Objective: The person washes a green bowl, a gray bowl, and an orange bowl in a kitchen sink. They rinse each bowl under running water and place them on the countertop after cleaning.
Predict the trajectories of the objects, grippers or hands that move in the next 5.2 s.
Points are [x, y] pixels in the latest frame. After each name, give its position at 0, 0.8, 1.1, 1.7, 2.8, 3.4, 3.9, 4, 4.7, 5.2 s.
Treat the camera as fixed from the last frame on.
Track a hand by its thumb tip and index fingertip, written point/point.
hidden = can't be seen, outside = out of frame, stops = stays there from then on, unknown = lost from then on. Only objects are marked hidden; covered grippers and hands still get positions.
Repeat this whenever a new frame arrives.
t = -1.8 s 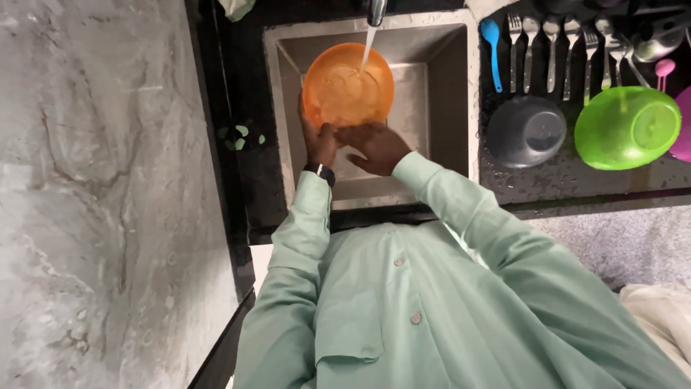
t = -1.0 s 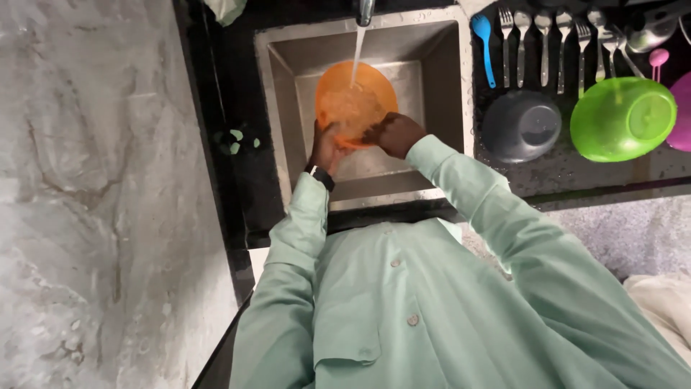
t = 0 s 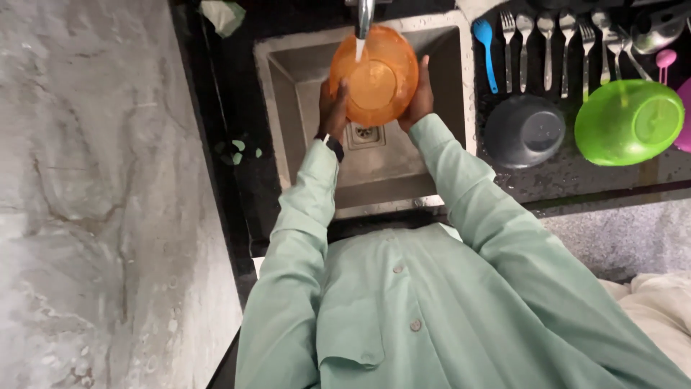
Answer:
orange plastic bowl: [374, 76] [355, 85] [343, 92] [360, 91] [378, 85] [352, 89] [355, 97] [358, 101] [359, 106] [367, 124]
left hand: [340, 80]/[342, 75] [364, 94]/[363, 82] [347, 84]/[338, 71] [387, 128]/[386, 104] [351, 92]/[346, 69] [324, 111]/[330, 90] [327, 115]/[332, 95] [329, 119]/[333, 94] [328, 124]/[328, 96] [350, 132]/[333, 100]
right hand: [429, 59]/[395, 53] [374, 66]/[370, 50] [356, 78]/[345, 57] [384, 48]/[371, 70] [415, 98]/[390, 72] [377, 31]/outside [381, 9]/[385, 3] [380, 11]/[384, 6] [399, 77]/[399, 81] [393, 159]/[381, 129]

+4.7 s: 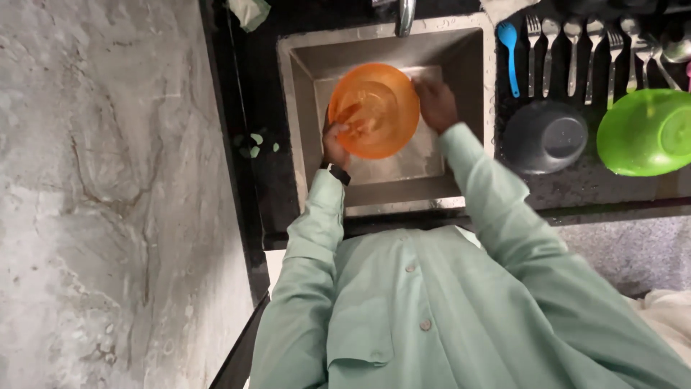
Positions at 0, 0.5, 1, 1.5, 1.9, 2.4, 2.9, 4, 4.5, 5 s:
orange plastic bowl: [374, 110] [381, 128] [358, 136] [353, 132] [362, 135] [359, 148] [369, 154] [405, 129] [362, 136] [373, 137]
left hand: [343, 127]/[344, 99] [364, 136]/[349, 103] [333, 145]/[325, 112] [338, 145]/[315, 119] [355, 147]/[327, 115] [360, 146]/[340, 117] [365, 154]/[353, 119] [394, 157]/[383, 129] [361, 135]/[340, 108] [348, 127]/[340, 114]
right hand: [415, 82]/[414, 86] [406, 163]/[395, 134] [395, 156]/[376, 139] [411, 130]/[403, 126] [387, 141]/[384, 146] [390, 125]/[381, 130] [381, 135]/[373, 117] [400, 123]/[389, 118] [389, 154]/[372, 132] [375, 184]/[370, 170]

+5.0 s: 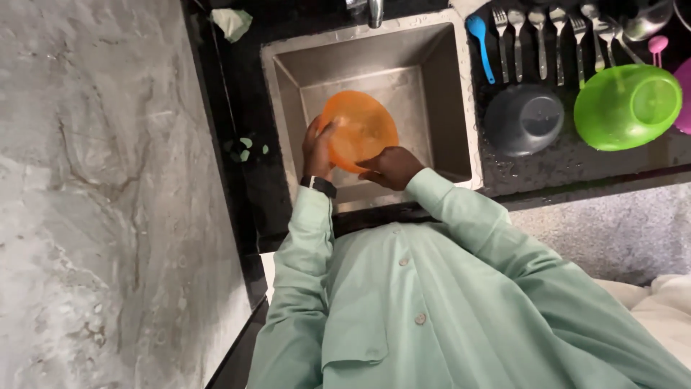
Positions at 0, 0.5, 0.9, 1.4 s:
orange plastic bowl: [357, 131] [363, 128] [369, 149] [374, 156]
left hand: [333, 123]/[326, 112] [314, 123]/[331, 117] [326, 126]/[342, 124] [361, 140]/[355, 124]
right hand: [363, 176]/[357, 163] [394, 134]/[379, 132] [405, 122]/[386, 117] [410, 123]/[400, 126]

